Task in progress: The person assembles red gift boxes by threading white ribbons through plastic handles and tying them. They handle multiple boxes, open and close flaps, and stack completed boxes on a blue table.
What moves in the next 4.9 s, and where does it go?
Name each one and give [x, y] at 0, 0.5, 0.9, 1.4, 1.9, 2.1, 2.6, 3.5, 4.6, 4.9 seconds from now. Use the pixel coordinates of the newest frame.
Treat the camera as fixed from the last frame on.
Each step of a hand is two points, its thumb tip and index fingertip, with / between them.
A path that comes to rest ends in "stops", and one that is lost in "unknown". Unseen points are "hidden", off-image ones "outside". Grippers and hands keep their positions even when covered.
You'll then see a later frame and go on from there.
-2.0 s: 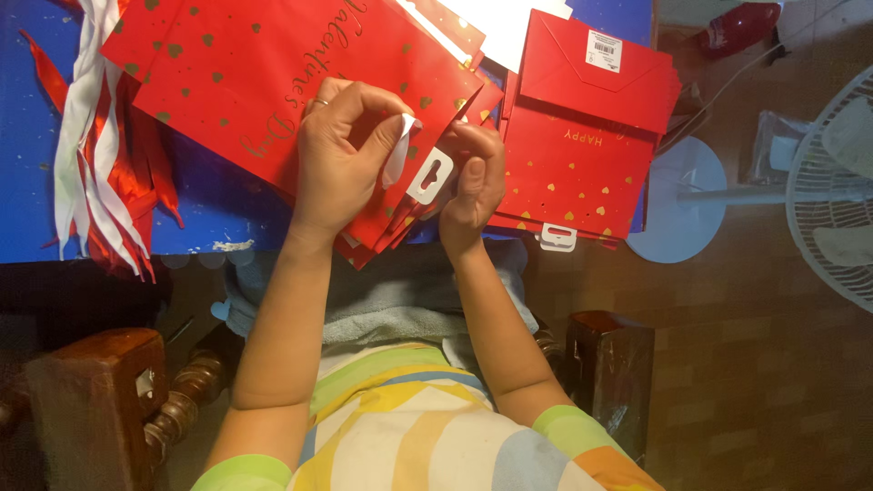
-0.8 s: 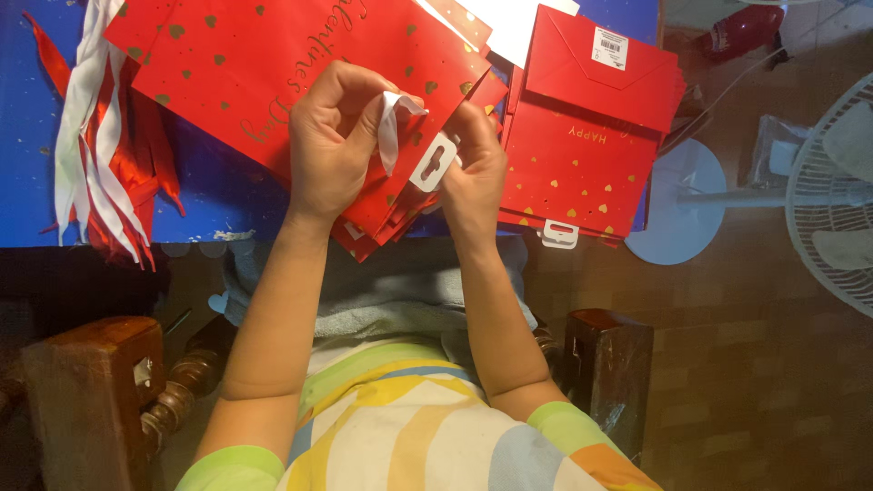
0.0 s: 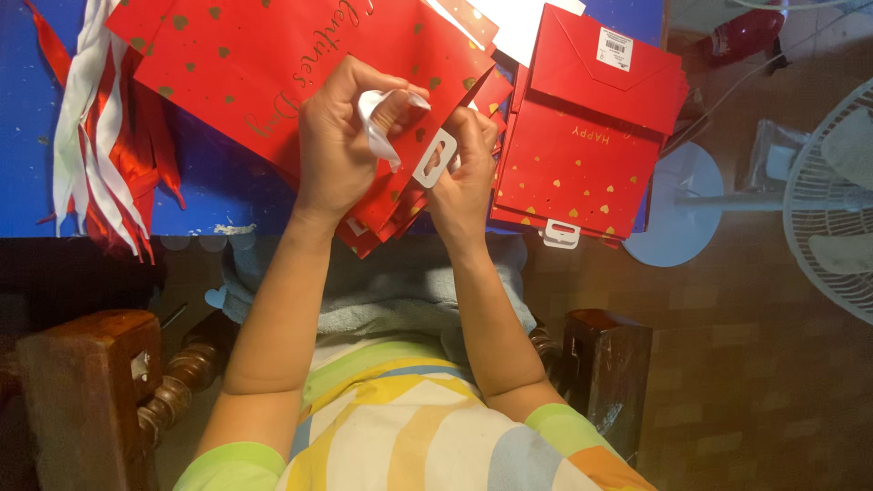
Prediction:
red Valentine's gift bag: [314, 71] [313, 70] [313, 69] [313, 69] [314, 72] [314, 73] [316, 73] [322, 82] stops
white ribbon: [371, 123] [396, 136] [379, 132] [382, 131] [368, 131] [364, 132] [367, 123] [400, 145] [325, 103] [318, 113]
left hand: [407, 107]/[404, 92] [435, 107]/[432, 92] [427, 101]/[419, 98] [422, 97]/[415, 95] [414, 92]/[403, 99] [410, 91]/[399, 102] [382, 96]/[372, 59] [401, 161]/[392, 155] [407, 172]/[392, 167] [393, 167]/[383, 164]
right hand: [411, 149]/[432, 113] [425, 140]/[433, 118] [435, 132]/[439, 110] [439, 130]/[441, 116] [438, 132]/[445, 125] [437, 132]/[442, 125] [436, 136]/[450, 117] [408, 192]/[419, 163] [419, 175]/[420, 163] [417, 176]/[417, 166]

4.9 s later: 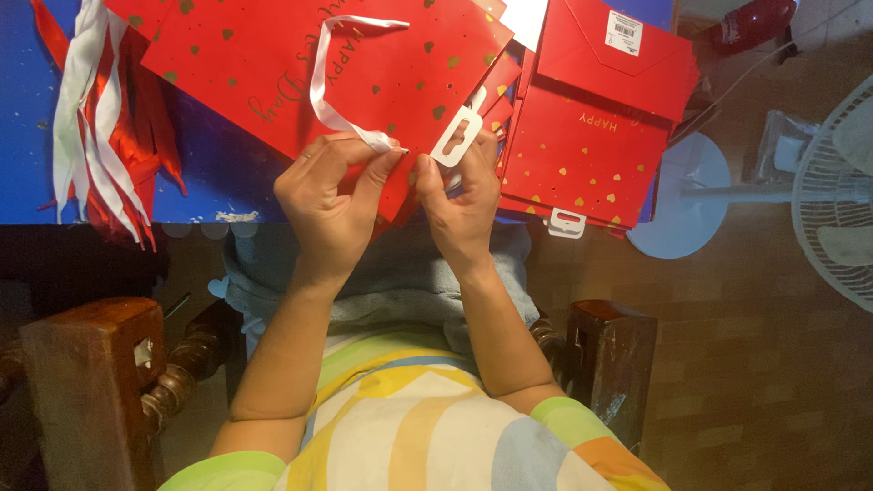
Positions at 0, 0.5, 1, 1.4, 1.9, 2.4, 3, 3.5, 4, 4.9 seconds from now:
red Valentine's gift bag: [327, 65] [326, 62] [325, 63] [326, 61] [325, 59] [330, 63] [332, 62] [334, 64] [327, 47] [327, 47]
white ribbon: [318, 93] [300, 85] [297, 95] [285, 96] [271, 101] [272, 111] [274, 117] [266, 119] [287, 127] [173, 129]
left hand: [396, 150]/[385, 146] [407, 154]/[394, 147] [404, 156]/[383, 144] [393, 149]/[379, 139] [353, 132]/[349, 127] [379, 143]/[374, 137] [379, 135]/[378, 138] [364, 127]/[358, 135] [368, 156]/[382, 150] [52, 168]/[75, 151]
right hand: [420, 160]/[420, 149] [420, 162]/[420, 148] [417, 163]/[415, 155] [423, 175]/[420, 154] [388, 167]/[397, 141] [403, 166]/[411, 151] [405, 155]/[418, 152] [417, 160]/[427, 158] [406, 181]/[426, 139] [290, 53]/[282, 44]

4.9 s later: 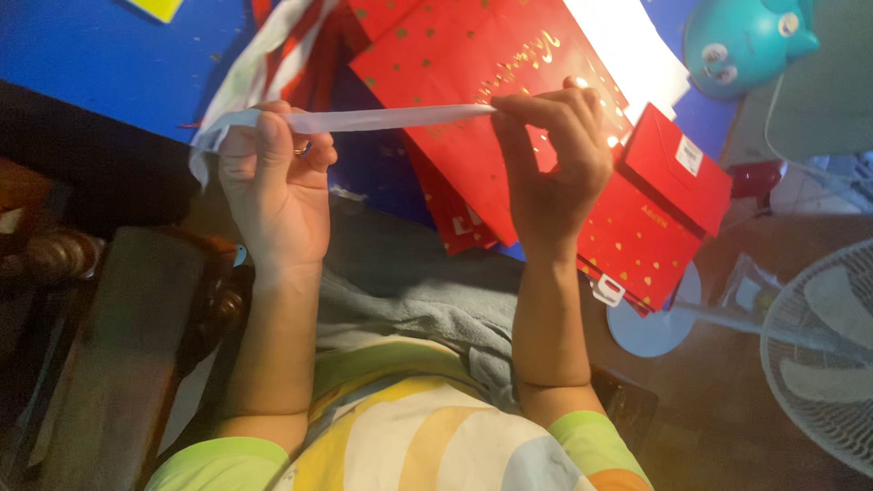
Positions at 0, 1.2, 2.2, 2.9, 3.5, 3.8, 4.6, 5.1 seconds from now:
red Valentine's gift bag: [484, 102] [484, 102] [506, 118] [499, 124] [467, 141] [465, 133] [467, 137] [459, 139]
white ribbon: [341, 121] [201, 43] stops
white ribbon: hidden hidden hidden [554, 243] [519, 233] [536, 220] [538, 219] [526, 228]
left hand: [267, 124]/[282, 116] [299, 120]/[298, 80] [466, 163]/[475, 156] [536, 255]/[549, 211] [517, 242]/[507, 229] [536, 221]/[521, 216] [533, 226]/[519, 225] [530, 215]/[533, 202]
right hand: [498, 109]/[503, 103] outside [505, 240]/[537, 187] [595, 220]/[601, 187] [582, 231]/[585, 202] [543, 234]/[575, 215] [540, 235]/[554, 218] [540, 223]/[555, 213]

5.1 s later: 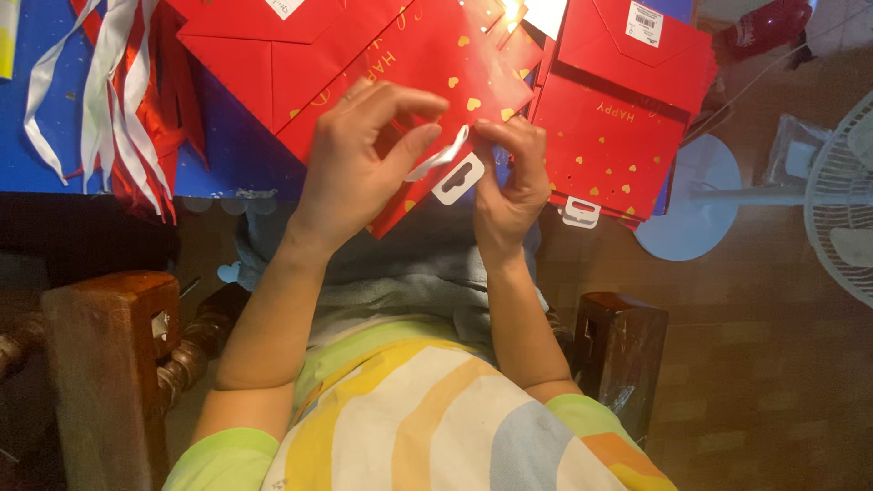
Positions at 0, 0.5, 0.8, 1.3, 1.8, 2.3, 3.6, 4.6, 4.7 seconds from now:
white ribbon: [439, 155] [447, 152] [430, 151] [441, 148] [402, 131] [381, 139] [425, 87] [418, 84] [417, 89]
left hand: [437, 138]/[436, 122] [452, 129]/[460, 118] [437, 128]/[449, 121] [467, 131]/[469, 117] [454, 127]/[452, 111] [465, 131]/[457, 118] [435, 203]/[414, 158] [426, 174]/[412, 168] [425, 175]/[408, 168]
right hand: [475, 145]/[482, 127] [472, 145]/[484, 120] [468, 143]/[488, 109] [469, 154]/[492, 108] [472, 154]/[499, 102] [462, 153]/[504, 120] [480, 163]/[485, 125] [442, 182]/[446, 174] [442, 182]/[446, 176]

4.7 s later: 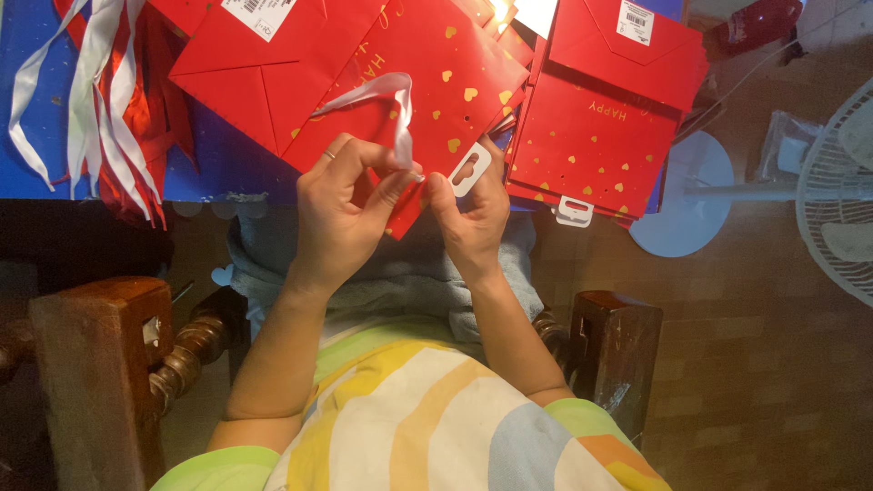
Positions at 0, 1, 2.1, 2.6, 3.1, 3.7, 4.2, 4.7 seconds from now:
white ribbon: [402, 83] [397, 63] [389, 66] [397, 61] [383, 65] [400, 64] [392, 64] [415, 69]
right hand: [431, 179]/[435, 173] [435, 177]/[435, 180] [443, 187]/[450, 147] [431, 182]/[435, 157] [440, 181]/[442, 168] [430, 192]/[429, 161] [431, 183]/[429, 159] [434, 187]/[432, 165]

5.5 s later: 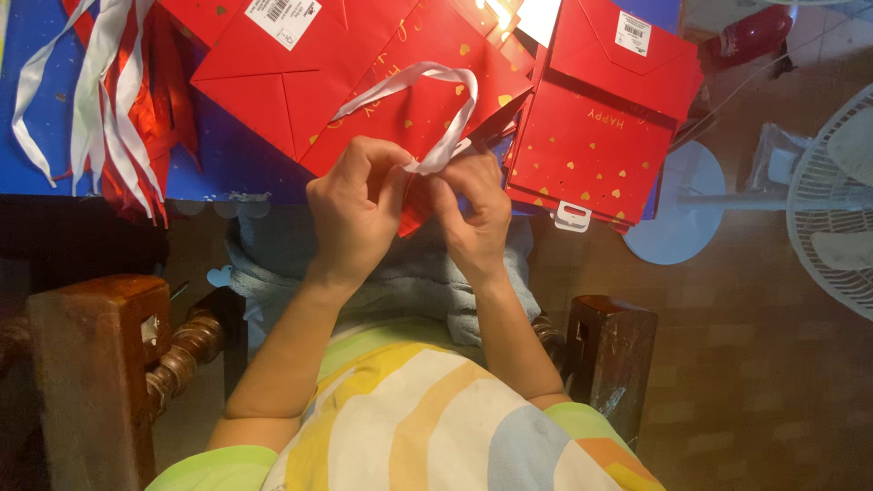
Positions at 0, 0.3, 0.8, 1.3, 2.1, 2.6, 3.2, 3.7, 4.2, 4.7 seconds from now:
white ribbon: [461, 76] [474, 78] [444, 61] [464, 79] [142, 98] [67, 60] [41, 61] hidden hidden hidden
left hand: [409, 160]/[399, 158] [421, 172]/[414, 167] [420, 174]/[390, 152] [416, 203]/[415, 195] [77, 198]/[105, 210] [56, 170]/[76, 177] [188, 139]/[147, 106] [365, 129]/[263, 16] [354, 118]/[315, 24] [310, 96]/[322, 71]
right hand: [434, 183]/[433, 176] [449, 181]/[450, 169] [469, 173]/[470, 157] [473, 208]/[525, 134] outside unknown

